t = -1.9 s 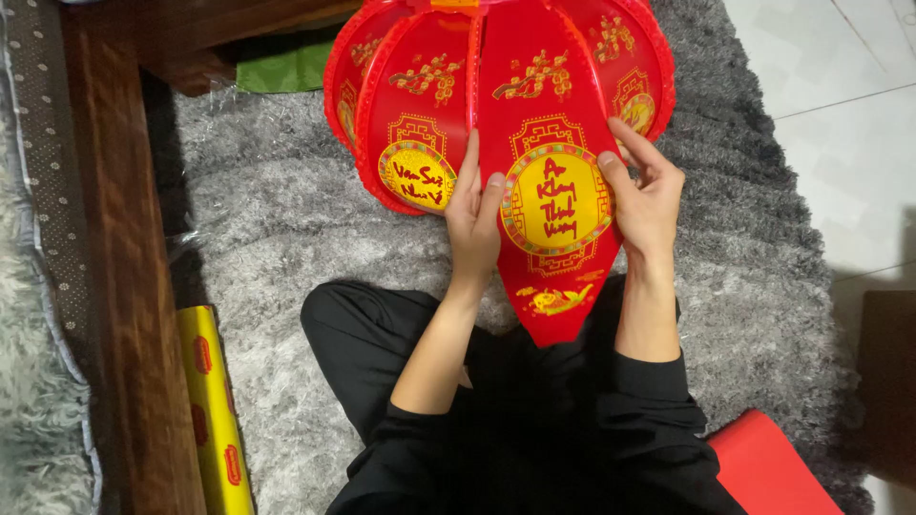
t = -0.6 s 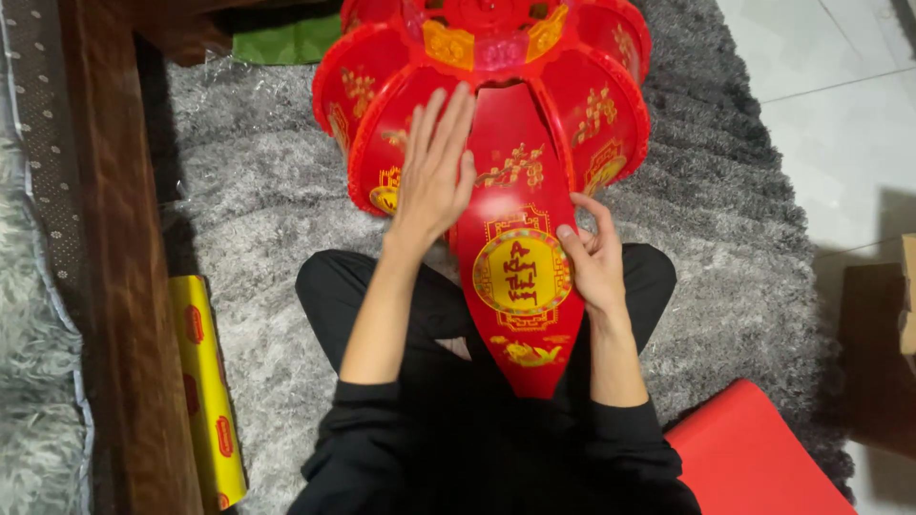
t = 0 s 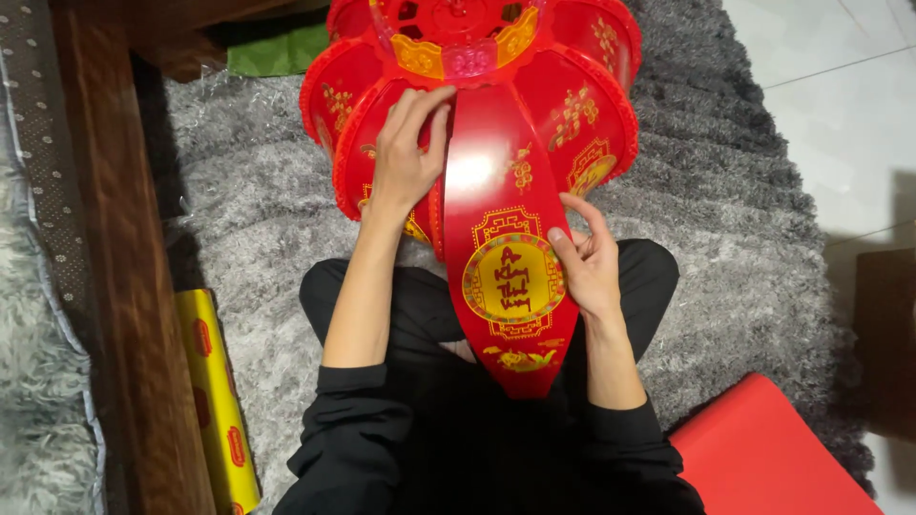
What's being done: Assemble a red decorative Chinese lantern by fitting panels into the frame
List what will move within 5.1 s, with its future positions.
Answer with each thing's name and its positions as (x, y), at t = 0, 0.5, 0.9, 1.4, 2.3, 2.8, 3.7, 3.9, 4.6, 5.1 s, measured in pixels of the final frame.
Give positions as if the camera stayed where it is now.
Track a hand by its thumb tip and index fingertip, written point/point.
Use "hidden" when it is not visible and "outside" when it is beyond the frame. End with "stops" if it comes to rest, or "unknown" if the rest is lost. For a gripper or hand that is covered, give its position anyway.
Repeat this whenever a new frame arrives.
left hand: (448, 112)/(454, 87) (453, 122)/(456, 96) (459, 122)/(462, 99) (466, 131)/(470, 117) (454, 141)/(460, 121) (460, 140)/(467, 129) (467, 141)/(472, 126) (467, 141)/(472, 125) (470, 145)/(472, 126) (447, 175)/(454, 154)

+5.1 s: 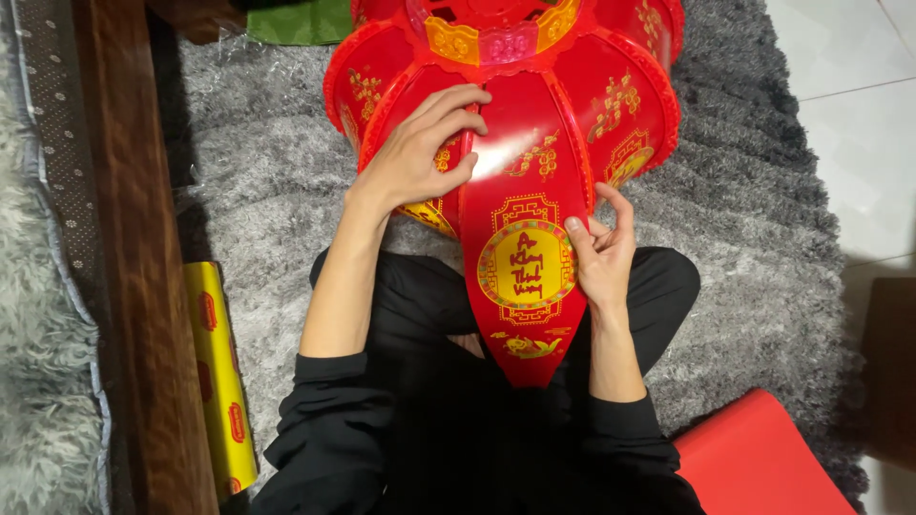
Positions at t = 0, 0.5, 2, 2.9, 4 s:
red lantern panel with yellow medallion: (524, 226) (525, 225) (532, 220) (537, 212) (536, 208)
left hand: (471, 157)/(479, 136) (478, 165)/(469, 145) (473, 192)/(470, 164) (478, 184)/(473, 160) (476, 174)/(474, 150)
right hand: (571, 225)/(599, 189) (572, 225)/(598, 186) (576, 216)/(604, 176) (580, 206)/(609, 165) (578, 201)/(607, 161)

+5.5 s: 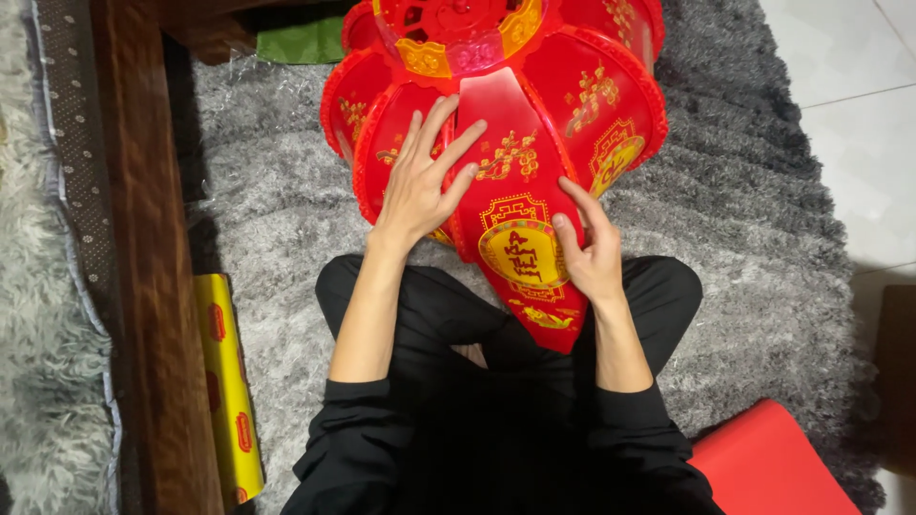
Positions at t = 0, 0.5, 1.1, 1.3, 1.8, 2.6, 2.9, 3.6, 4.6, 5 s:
left hand: (476, 166)/(485, 123) (497, 183)/(489, 113) (510, 231)/(539, 133) (522, 245)/(557, 148) (526, 210)/(547, 134) (528, 192)/(542, 119) (533, 184)/(540, 95) (511, 86)/(509, 69) (504, 76)/(504, 67) (505, 77)/(504, 69)
right hand: (556, 221)/(562, 184) (565, 212)/(569, 178) (569, 213)/(595, 177) (565, 216)/(586, 195) (564, 214)/(575, 202) (568, 206)/(576, 194) (574, 210)/(582, 194) (575, 209)/(586, 195) (584, 231)/(593, 221) (577, 229)/(586, 228)

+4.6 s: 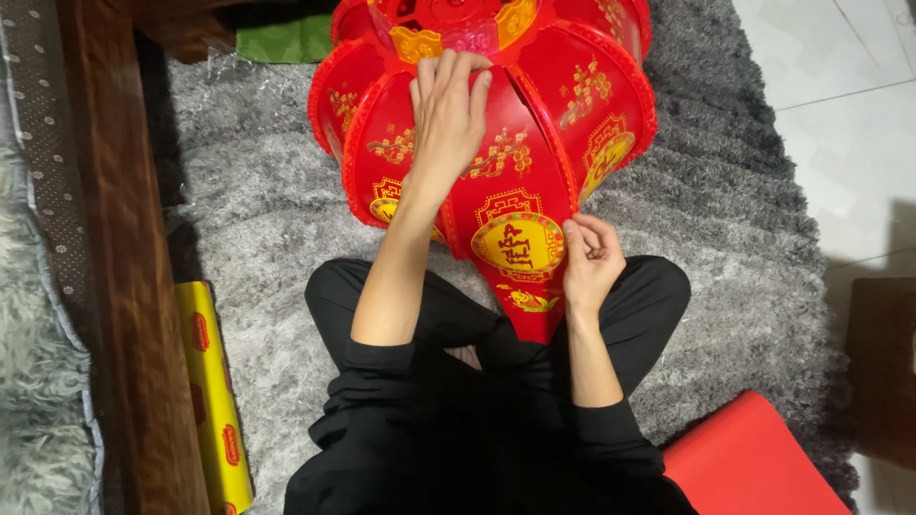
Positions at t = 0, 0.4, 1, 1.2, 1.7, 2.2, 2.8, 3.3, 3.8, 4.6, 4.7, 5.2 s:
red Chinese lantern body: (481, 92) (480, 91) (478, 91) (482, 90) (461, 94) (466, 95) (466, 101) stops
red lantern panel with yellow medallion: (510, 203) (504, 205) (505, 205) (511, 200) (508, 174) (508, 175) stops
left hand: (487, 76)/(486, 67) (488, 77)/(487, 69) (487, 74)/(486, 65) (478, 74)/(479, 59) (426, 85)/(420, 67) (425, 73)/(426, 65) (425, 70)/(430, 67) (420, 68)/(427, 72) (423, 69)/(426, 73) (430, 72)/(431, 66) (433, 71)/(430, 52) (435, 75)/(437, 56)
right hand: (569, 229)/(578, 219) (563, 227)/(571, 226) (560, 227)/(578, 206) (567, 217)/(579, 199) (571, 168)/(585, 142) (574, 170)/(590, 156) (567, 173)/(578, 170) (568, 178)/(579, 179) (568, 188)/(583, 166) (561, 185)/(575, 168) stops

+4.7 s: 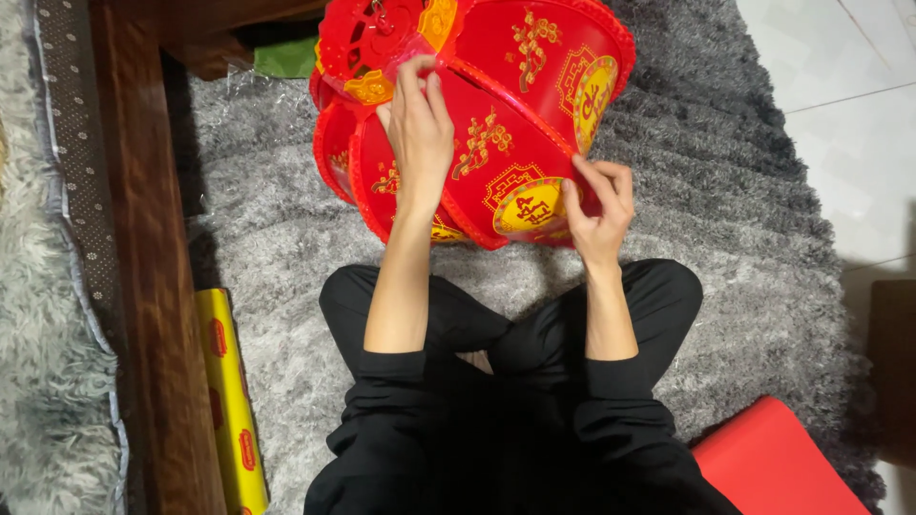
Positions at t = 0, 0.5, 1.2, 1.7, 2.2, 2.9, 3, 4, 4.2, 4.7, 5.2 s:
left hand: (435, 79)/(431, 60) (437, 83)/(438, 64) (436, 85)/(443, 68) (439, 82)/(446, 68) (438, 82)/(446, 69) (442, 81)/(442, 64) (439, 81)/(444, 65) (438, 90)/(442, 74) (444, 93)/(441, 76) (444, 99)/(435, 71) (460, 98)/(452, 84)
right hand: (566, 183)/(577, 159) (560, 181)/(577, 166) (568, 188)/(572, 176) (575, 187)/(582, 176) (564, 182)/(582, 157) (572, 182)/(586, 166) (574, 183)/(588, 165) (566, 186)/(579, 177) (564, 180)/(578, 177) (568, 183)/(584, 183) (569, 184)/(584, 183)

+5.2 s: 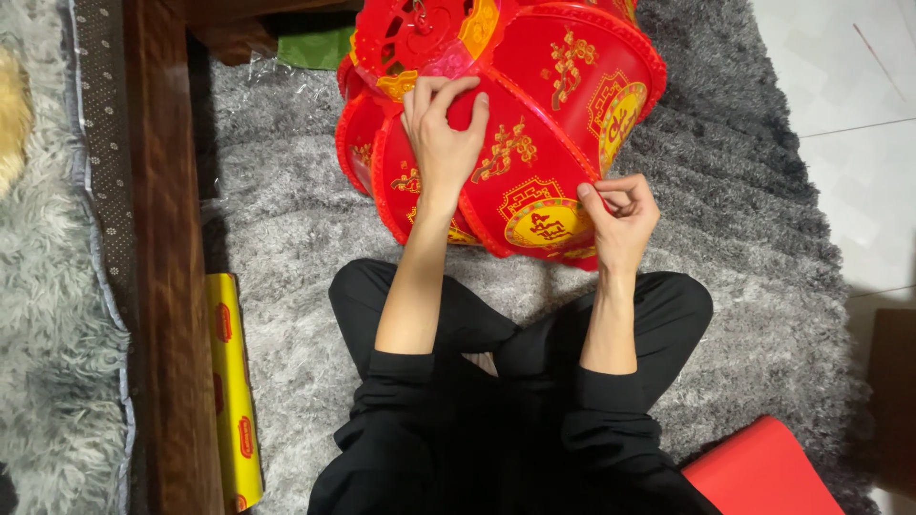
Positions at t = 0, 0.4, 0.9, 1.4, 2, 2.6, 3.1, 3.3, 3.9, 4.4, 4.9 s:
red Chinese lantern body: (498, 114) (497, 113) (498, 112) (498, 113) (498, 113) (498, 112) (508, 114) (517, 114) (559, 112) (555, 116) (551, 118)
red lantern panel with yellow medallion: (527, 189) (527, 189) (527, 188) (527, 189) (528, 189) (530, 187) (541, 189) (557, 190) (613, 145) (601, 135) (599, 137)
left hand: (484, 98)/(477, 84) (489, 101)/(480, 84) (497, 106)/(490, 90) (519, 120)/(494, 93) (537, 141)/(498, 107) (533, 129)/(527, 79) (565, 125)/(566, 108) (577, 118)/(574, 105) (564, 87)/(577, 65) (560, 74)/(560, 56) (566, 76)/(562, 63)
right hand: (587, 191)/(603, 191) (585, 191)/(600, 190) (585, 191)/(601, 193) (581, 189)/(598, 188) (581, 187)/(594, 190) (581, 183)/(597, 185) (595, 180)/(610, 181) (607, 174)/(623, 173) (638, 88)/(652, 80) (621, 76)/(641, 66) (612, 82)/(635, 69)

